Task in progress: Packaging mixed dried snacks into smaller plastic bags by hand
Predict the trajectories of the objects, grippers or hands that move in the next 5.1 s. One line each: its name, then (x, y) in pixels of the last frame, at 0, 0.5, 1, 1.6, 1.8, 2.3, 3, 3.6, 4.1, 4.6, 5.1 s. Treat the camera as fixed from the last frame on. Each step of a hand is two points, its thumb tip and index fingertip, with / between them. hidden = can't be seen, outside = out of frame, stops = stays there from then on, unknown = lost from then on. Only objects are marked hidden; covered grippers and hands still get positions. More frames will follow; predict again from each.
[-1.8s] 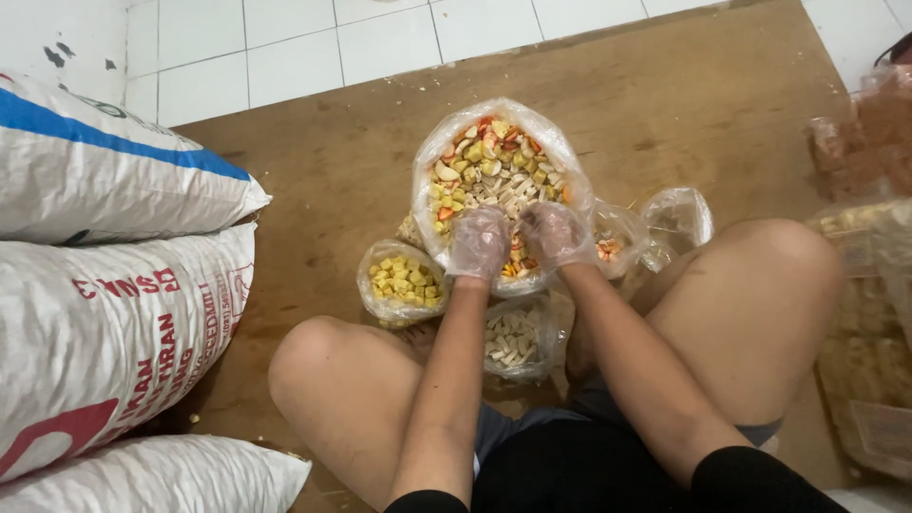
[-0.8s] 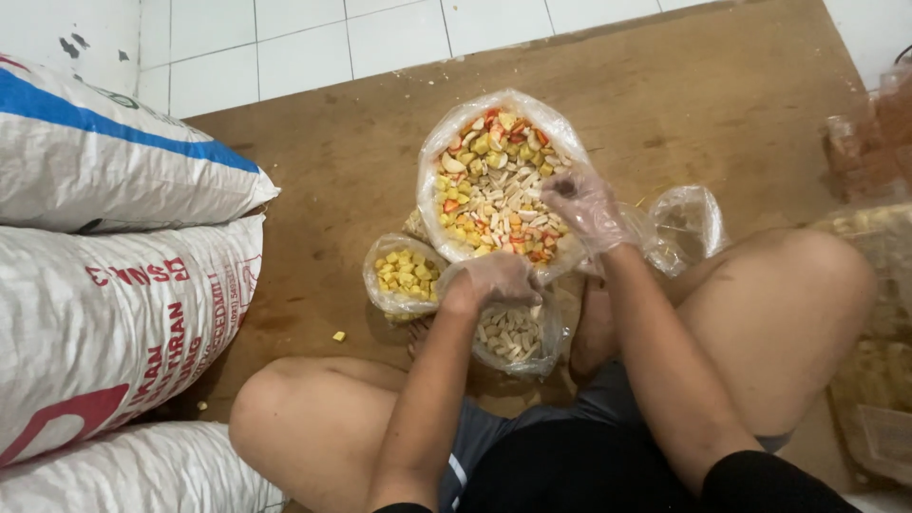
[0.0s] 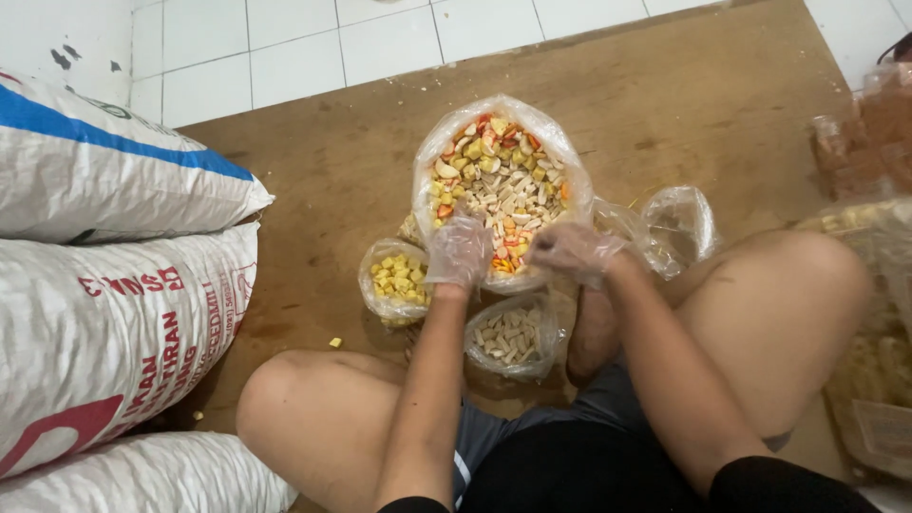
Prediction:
white snack piece: hidden hidden hidden hidden hidden (551, 196) (524, 297) hidden hidden hidden hidden
white snack sticks: hidden hidden (537, 253) (523, 231) (528, 233) (540, 241) hidden hidden hidden hidden hidden
left hand: (496, 234)/(476, 230) (488, 229)/(472, 214) (535, 247)/(535, 247) (517, 245)/(512, 252) (514, 241)/(510, 244) (539, 251)/(535, 250) (522, 298)/(509, 318) (496, 279)/(492, 290) (491, 212)/(489, 198) (489, 205)/(475, 209) (498, 209)/(497, 213)
right hand: (527, 258)/(534, 262) (535, 210)/(527, 203) (517, 216)/(522, 209) (542, 196)/(537, 187) (543, 197)/(537, 182) (557, 205)/(552, 182) (526, 292)/(528, 289) (510, 300)/(515, 304) (509, 236)/(509, 224) (506, 219)/(509, 213) (511, 205)/(515, 205)

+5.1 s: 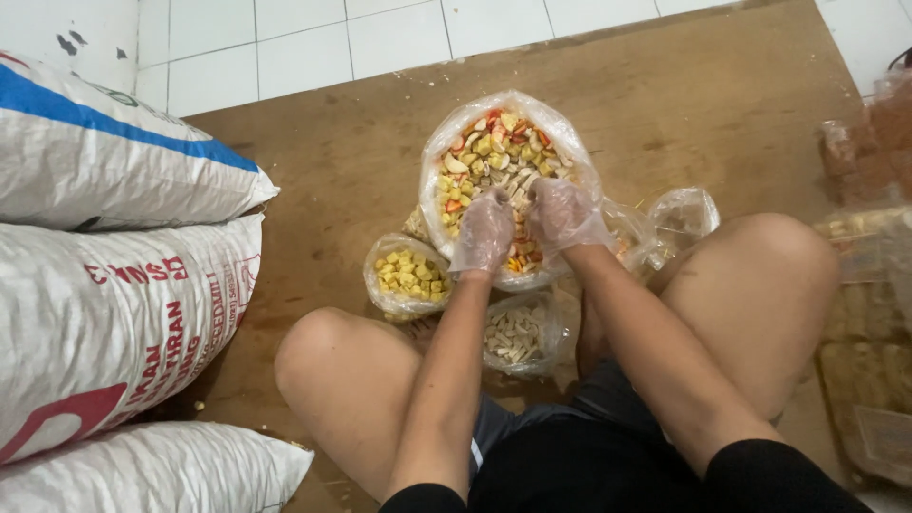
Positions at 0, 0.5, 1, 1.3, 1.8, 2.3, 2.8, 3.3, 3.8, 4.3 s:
left hand: (505, 204)/(503, 209) (523, 272)/(519, 280) (478, 254)/(470, 262) (495, 229)/(483, 232) (503, 225)/(486, 227) (496, 225)/(475, 220) (488, 210)/(489, 207) (498, 209)/(498, 197) (516, 301)/(528, 305) (481, 250)/(477, 251)
right hand: (518, 201)/(522, 201) (533, 205)/(532, 208) (521, 310)/(521, 313) (517, 273)/(535, 277) (513, 236)/(518, 217) (486, 221)/(493, 213) (503, 204)/(509, 208) (522, 179)/(522, 172) (529, 194)/(525, 193) (513, 307)/(526, 315)

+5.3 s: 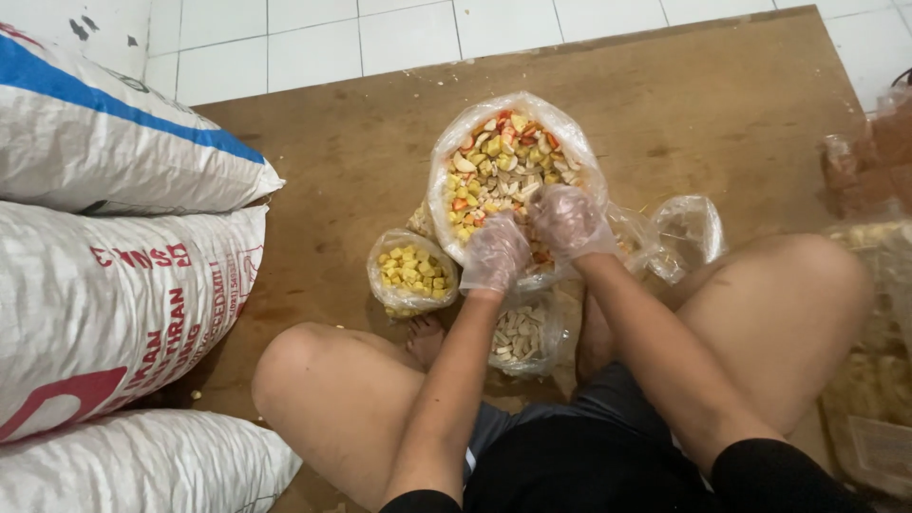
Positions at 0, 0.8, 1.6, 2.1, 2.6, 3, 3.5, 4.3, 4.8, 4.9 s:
left hand: (514, 237)/(501, 235) (530, 309)/(539, 313) (505, 241)/(508, 241) (514, 250)/(512, 257) (491, 228)/(492, 234) (489, 236)/(491, 240) (487, 238)/(492, 241) (468, 236)/(465, 245) (486, 238)/(488, 236) (484, 240)/(487, 238)
right hand: (530, 215)/(531, 209) (529, 224)/(529, 214) (538, 250)/(536, 246) (539, 239)/(538, 239) (514, 249)/(528, 249) (521, 244)/(531, 246) (524, 249)/(534, 247) (526, 230)/(518, 240) (516, 240)/(517, 231) (523, 233)/(521, 226)

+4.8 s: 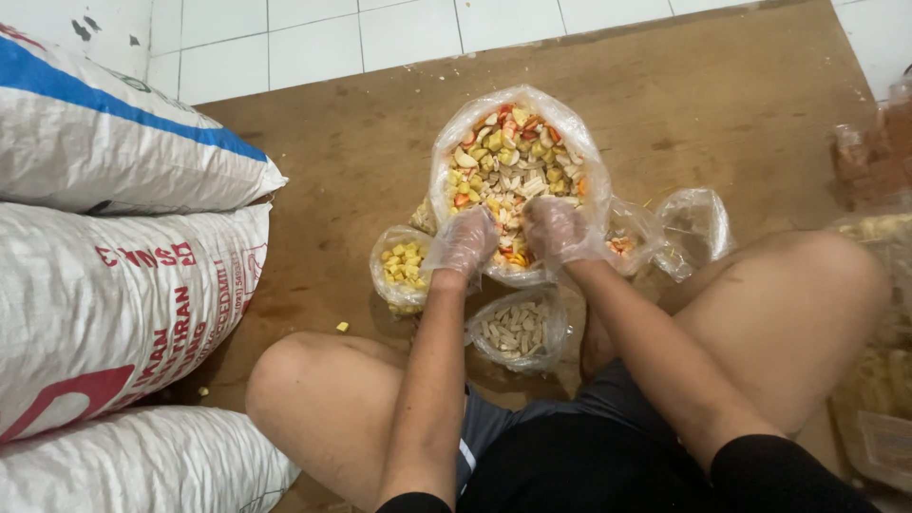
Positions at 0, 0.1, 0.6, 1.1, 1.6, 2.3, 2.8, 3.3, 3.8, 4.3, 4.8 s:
left hand: (489, 234)/(491, 231) (487, 235)/(490, 233) (486, 236)/(490, 235) (498, 231)/(500, 233) (563, 197)/(566, 196) (655, 185)/(638, 186) (522, 139)/(522, 144) (519, 210)/(519, 207) (527, 210)/(522, 209) (527, 211)/(530, 208) (520, 212)/(515, 212)
right hand: (519, 235)/(520, 226) (526, 228)/(524, 221) (520, 227)/(524, 213) (521, 221)/(525, 215) (598, 172)/(600, 164) (679, 195)/(679, 190) (645, 182)/(647, 184) (549, 209)/(548, 199) (545, 215)/(547, 211) (540, 207)/(542, 202) (545, 197)/(539, 187)

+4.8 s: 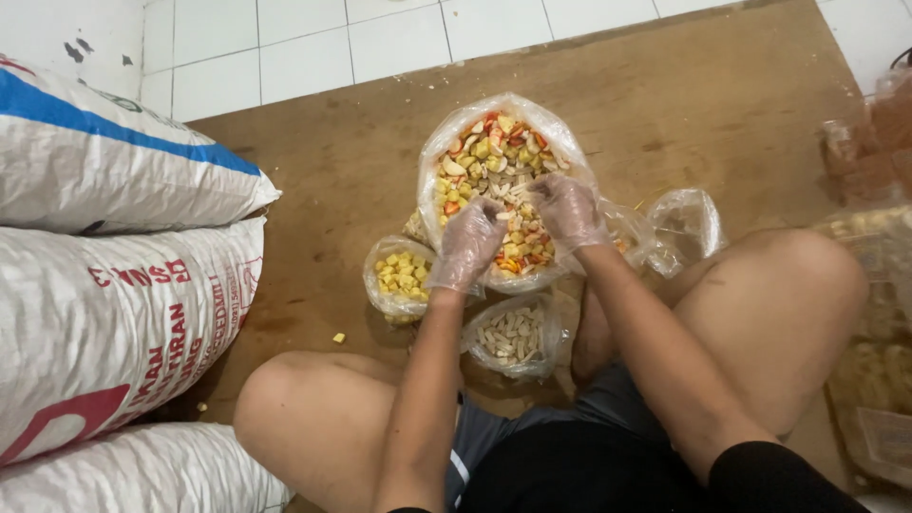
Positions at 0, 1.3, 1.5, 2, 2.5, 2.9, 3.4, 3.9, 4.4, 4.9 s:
left hand: (508, 219)/(503, 219) (531, 236)/(523, 239) (529, 228)/(520, 235) (526, 239)/(529, 239) (564, 305)/(556, 305) (549, 312)/(531, 311) (486, 239)/(479, 243) (499, 227)/(491, 228) (483, 234)/(472, 230) (488, 234)/(478, 241)
right hand: (533, 203)/(527, 193) (547, 226)/(548, 221) (536, 222)/(534, 215) (535, 224)/(538, 226) (531, 221)/(525, 224) (532, 226)/(524, 215) (538, 313)/(532, 309) (523, 228)/(522, 203) (493, 224)/(494, 204) (513, 220)/(513, 207)

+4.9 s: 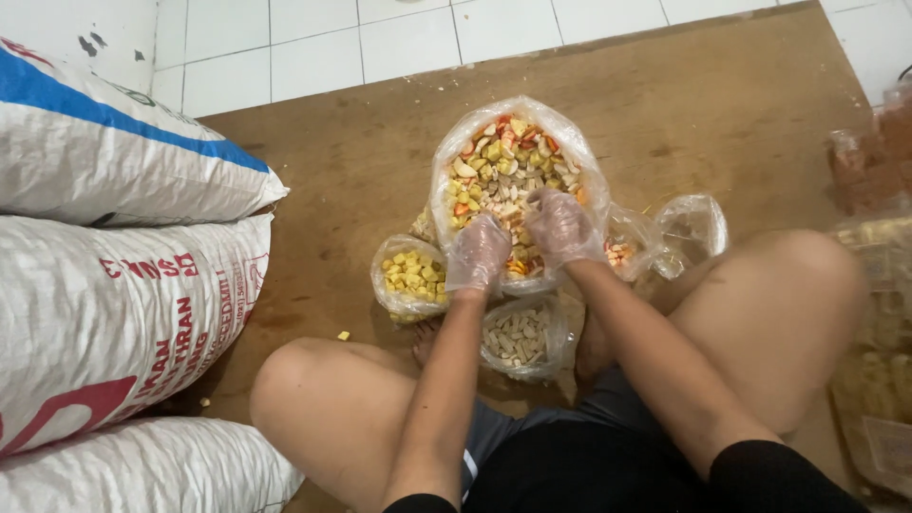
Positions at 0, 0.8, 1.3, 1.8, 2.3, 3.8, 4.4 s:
white snack piece: hidden hidden (571, 187) (540, 277) hidden hidden hidden
left hand: (497, 237)/(487, 244) (514, 221)/(504, 207) (546, 268)/(535, 275) (536, 333)/(530, 336) (525, 234)/(522, 223) (533, 216)/(532, 215) (524, 221)/(520, 226)
right hand: (524, 223)/(524, 210) (555, 204)/(552, 193) (583, 196)/(579, 184) (553, 274)/(546, 267) (537, 266)/(539, 273) (547, 206)/(549, 197) (552, 202)/(551, 191)

